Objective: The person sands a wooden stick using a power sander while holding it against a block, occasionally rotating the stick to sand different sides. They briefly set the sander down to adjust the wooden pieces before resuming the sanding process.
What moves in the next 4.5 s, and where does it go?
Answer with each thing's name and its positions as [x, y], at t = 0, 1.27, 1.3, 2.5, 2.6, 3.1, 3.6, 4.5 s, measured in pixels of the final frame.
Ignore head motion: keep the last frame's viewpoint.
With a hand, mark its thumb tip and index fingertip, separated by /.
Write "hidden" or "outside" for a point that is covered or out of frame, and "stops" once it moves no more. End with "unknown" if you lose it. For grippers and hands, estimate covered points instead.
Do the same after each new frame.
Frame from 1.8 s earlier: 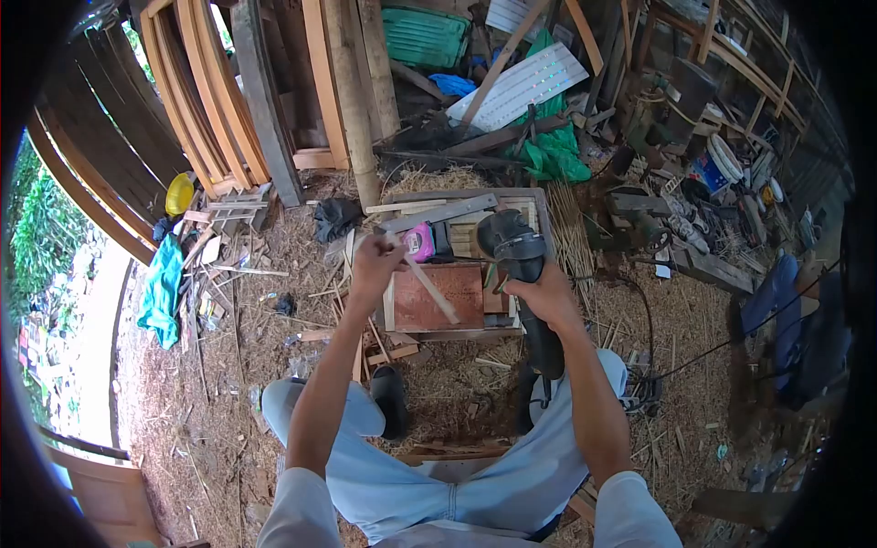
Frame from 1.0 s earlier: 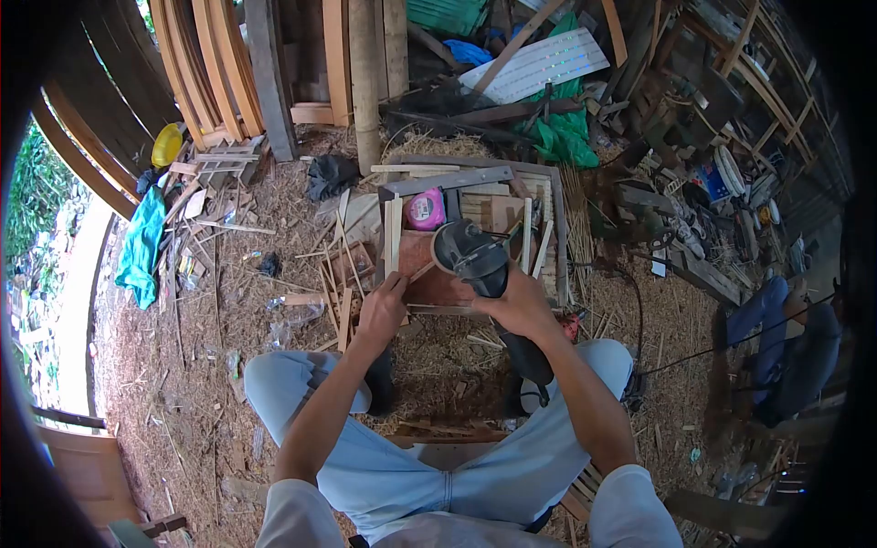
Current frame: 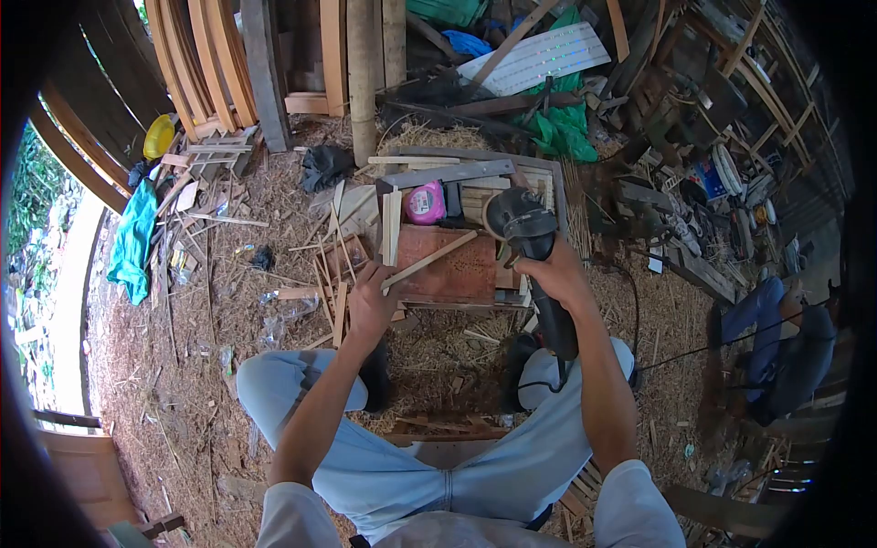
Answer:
black power sander: [537, 260] [498, 285] [499, 285] [501, 282] [507, 279] [537, 264] [544, 256] [535, 255]
thin wooden stick: [430, 258] [429, 261] [429, 261] [428, 259] [429, 258] [433, 261] [383, 242] hidden
left hand: [399, 280]/[397, 272] [391, 282]/[399, 267] [392, 281]/[399, 267] [396, 278]/[397, 267] [396, 278]/[399, 267] [396, 280]/[399, 270] [382, 273]/[374, 266] [405, 234]/[384, 248]
right hand: [522, 263]/[534, 242] [480, 297]/[497, 258] [481, 295]/[499, 257] [483, 293]/[498, 253] [486, 289]/[502, 252] [519, 266]/[536, 241] [523, 250]/[535, 236] [515, 252]/[529, 230]

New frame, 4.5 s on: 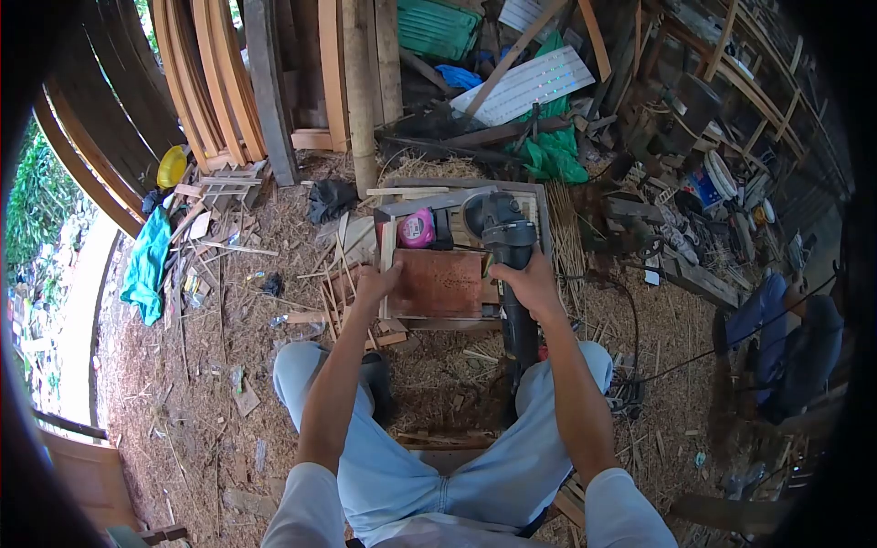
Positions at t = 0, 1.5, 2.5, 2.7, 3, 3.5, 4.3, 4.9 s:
black power sander: [513, 269] [563, 259] [586, 276] [578, 273] [543, 279] [488, 309] [473, 315] [503, 299]
bunch of pale wooden sticks: [388, 256] [474, 204] [484, 213] stops
thin wooden stick: [508, 247] [508, 247] [508, 250] [492, 244] [433, 275] [413, 280] [404, 284] [418, 276]
left hand: [399, 257]/[382, 271] [476, 214]/[468, 188] [509, 228]/[497, 225] [483, 221]/[482, 213] [439, 278]/[444, 254] [390, 302]/[390, 288] [392, 303]/[395, 294] [394, 305]/[395, 294]
right hand: [492, 266]/[507, 247] [547, 249]/[562, 239] [573, 266]/[586, 255] [566, 263]/[580, 252] [525, 277]/[537, 260] [470, 318]/[489, 284] [454, 322]/[474, 294] [480, 303]/[499, 274]

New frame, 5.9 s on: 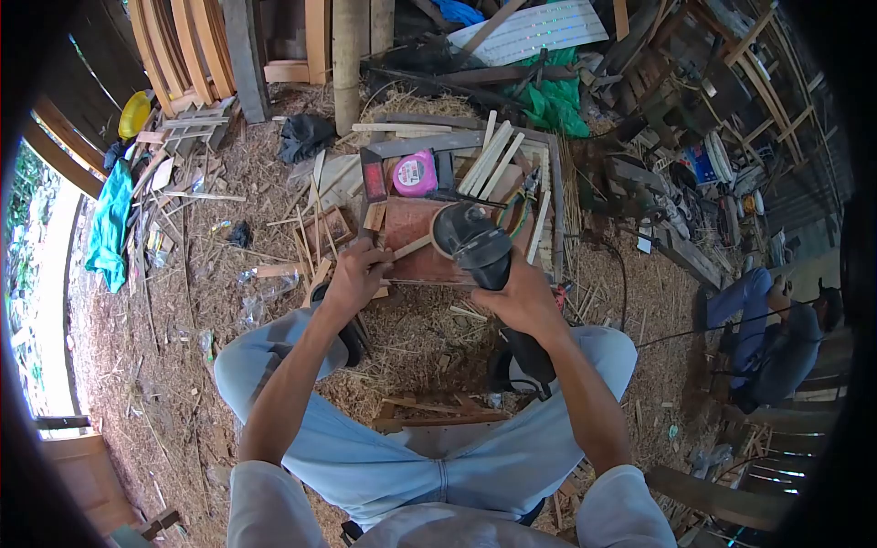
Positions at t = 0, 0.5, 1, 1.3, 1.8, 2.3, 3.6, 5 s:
black power sander: [496, 279] [536, 254] [556, 244] [556, 245] [548, 249] [502, 275] [511, 263] [525, 247]
thin wooden stick: [425, 241] [433, 237] [431, 239] [429, 223] [398, 208] [409, 245] [417, 235] [421, 237]
left hand: [385, 262]/[387, 252] [384, 264]/[387, 252] [452, 235]/[455, 217] [450, 200]/[445, 188] [353, 204]/[354, 205] [387, 272]/[383, 259] [381, 271]/[382, 257] [387, 264]/[386, 249]
right hand: [476, 290]/[500, 250] [521, 257]/[535, 229] [538, 240]/[551, 220] [542, 238]/[557, 217] [532, 247]/[546, 221] [488, 280]/[508, 242] [490, 272]/[509, 228] [507, 252]/[520, 221]

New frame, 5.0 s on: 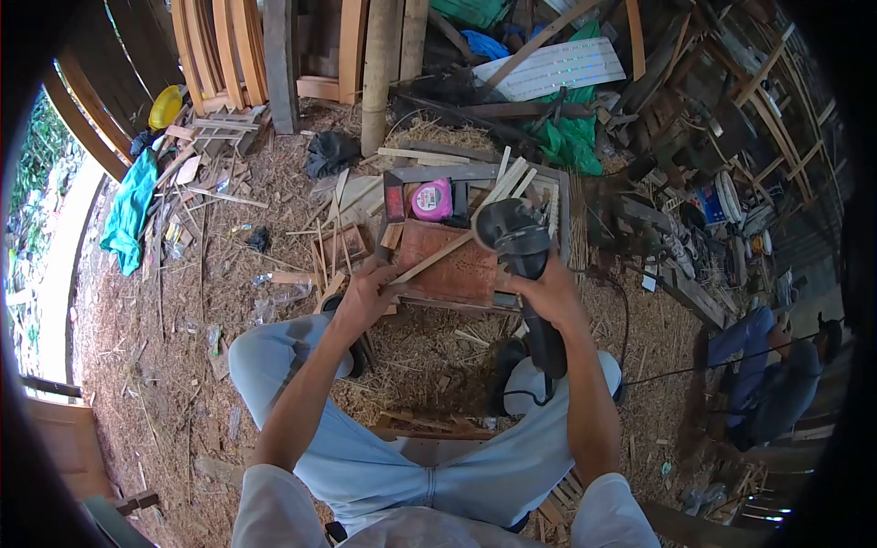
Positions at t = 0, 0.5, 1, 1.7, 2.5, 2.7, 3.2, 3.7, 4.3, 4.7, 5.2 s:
black power sander: [528, 274] [482, 298] [528, 285] [487, 297] [545, 266] [557, 268] [549, 275] [507, 294] [490, 297] [528, 281] [516, 286]
thin wooden stick: [433, 258] [426, 270] [441, 262] [430, 265] [439, 262] [443, 258] [424, 234] [420, 260] [424, 266] [434, 262] [441, 261]
left hand: [400, 280]/[400, 266] [389, 288]/[398, 278] [398, 286]/[401, 278] [399, 292]/[407, 272] [407, 286]/[407, 268] [459, 256]/[460, 235] [385, 225]/[380, 222] [398, 285]/[400, 267] [393, 287]/[399, 273] [400, 285]/[401, 274] [402, 287]/[404, 272]
right hand: [511, 277]/[525, 249] [465, 313]/[486, 269] [505, 282]/[526, 259] [470, 309]/[490, 260] [531, 262]/[544, 244] [542, 264]/[555, 246] [534, 271]/[552, 246] [488, 298]/[507, 264] [475, 308]/[494, 274] [505, 279]/[527, 253] [496, 294]/[516, 259]

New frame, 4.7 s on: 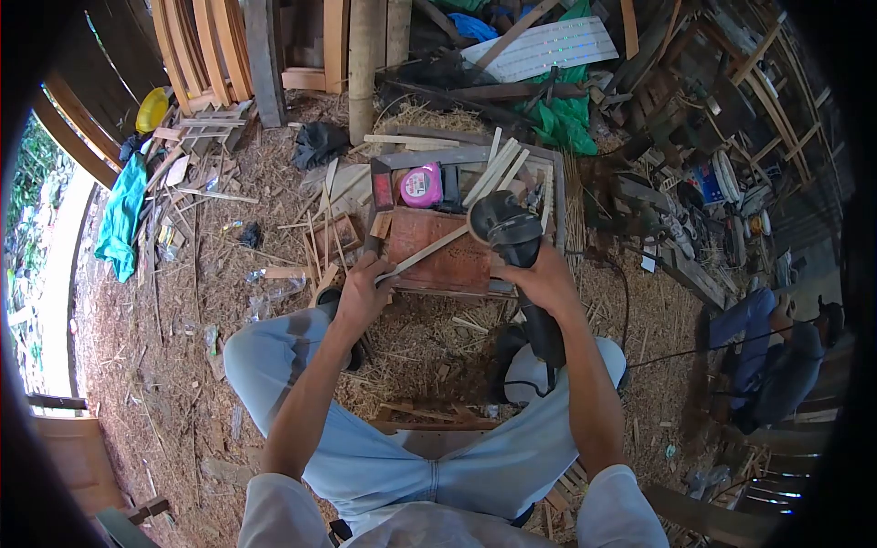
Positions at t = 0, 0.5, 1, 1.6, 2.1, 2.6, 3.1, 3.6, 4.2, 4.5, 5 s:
black power sander: [523, 267] [511, 272] [492, 283] [541, 259] [483, 287] [522, 270] [539, 261] [481, 285] [530, 258] [547, 251] [567, 241]
thin wooden stick: [426, 251] [433, 249] [426, 252] [442, 243] [433, 248] [433, 245] [433, 240] [425, 251] [440, 240] [440, 243] [443, 233]
left hand: [392, 276]/[392, 265] [394, 278]/[395, 262] [389, 278]/[397, 259] [398, 266]/[398, 253] [399, 265]/[395, 256] [404, 267]/[401, 255] [399, 266]/[394, 253] [389, 270]/[390, 259] [401, 269]/[401, 261] [400, 268]/[402, 254] [506, 299]/[513, 255]
right hand: [500, 266]/[522, 238] [491, 282]/[510, 245] [473, 294]/[488, 251] [522, 257]/[534, 233] [468, 297]/[490, 262] [504, 274]/[525, 242] [522, 263]/[541, 232] [467, 295]/[488, 256] [513, 259]/[530, 231] [531, 249]/[546, 228] [564, 217]/[565, 210]

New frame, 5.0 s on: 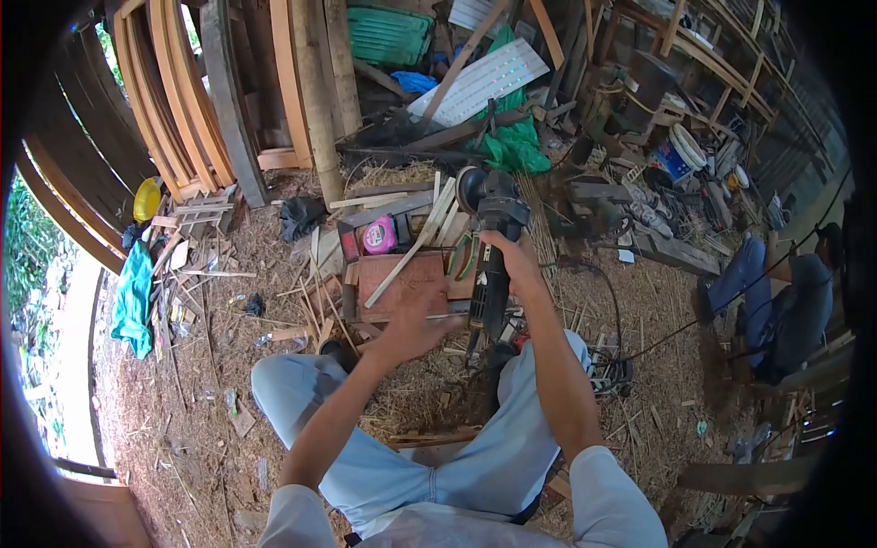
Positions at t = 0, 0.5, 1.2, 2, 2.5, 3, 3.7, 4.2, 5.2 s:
black power sander: [495, 251] [496, 246] [509, 243] [488, 244] [519, 236] [533, 236] [557, 248] [561, 253] [541, 249]
thin wooden stick: [397, 269] [397, 269] [397, 269] [417, 233] [439, 209] [440, 204] hidden hidden hidden
thin wooden stick: [483, 258] [483, 258] [483, 258] [483, 258] [483, 258] [483, 258] [491, 263] [500, 242] [437, 256]
left hand: [451, 310]/[447, 273] [474, 332]/[486, 288] [477, 325]/[491, 293] [419, 246]/[412, 247] [440, 222]/[430, 209] [441, 234]/[432, 213] [480, 261]/[474, 257] [493, 240]/[485, 238] [437, 262]/[435, 253]
right hand: [483, 231]/[490, 226] [488, 228]/[493, 222] [499, 221]/[494, 227] [470, 230]/[484, 220] [504, 221]/[519, 216] [520, 223]/[533, 221] [546, 230]/[556, 226] [554, 232]/[563, 230] [528, 235]/[542, 229]

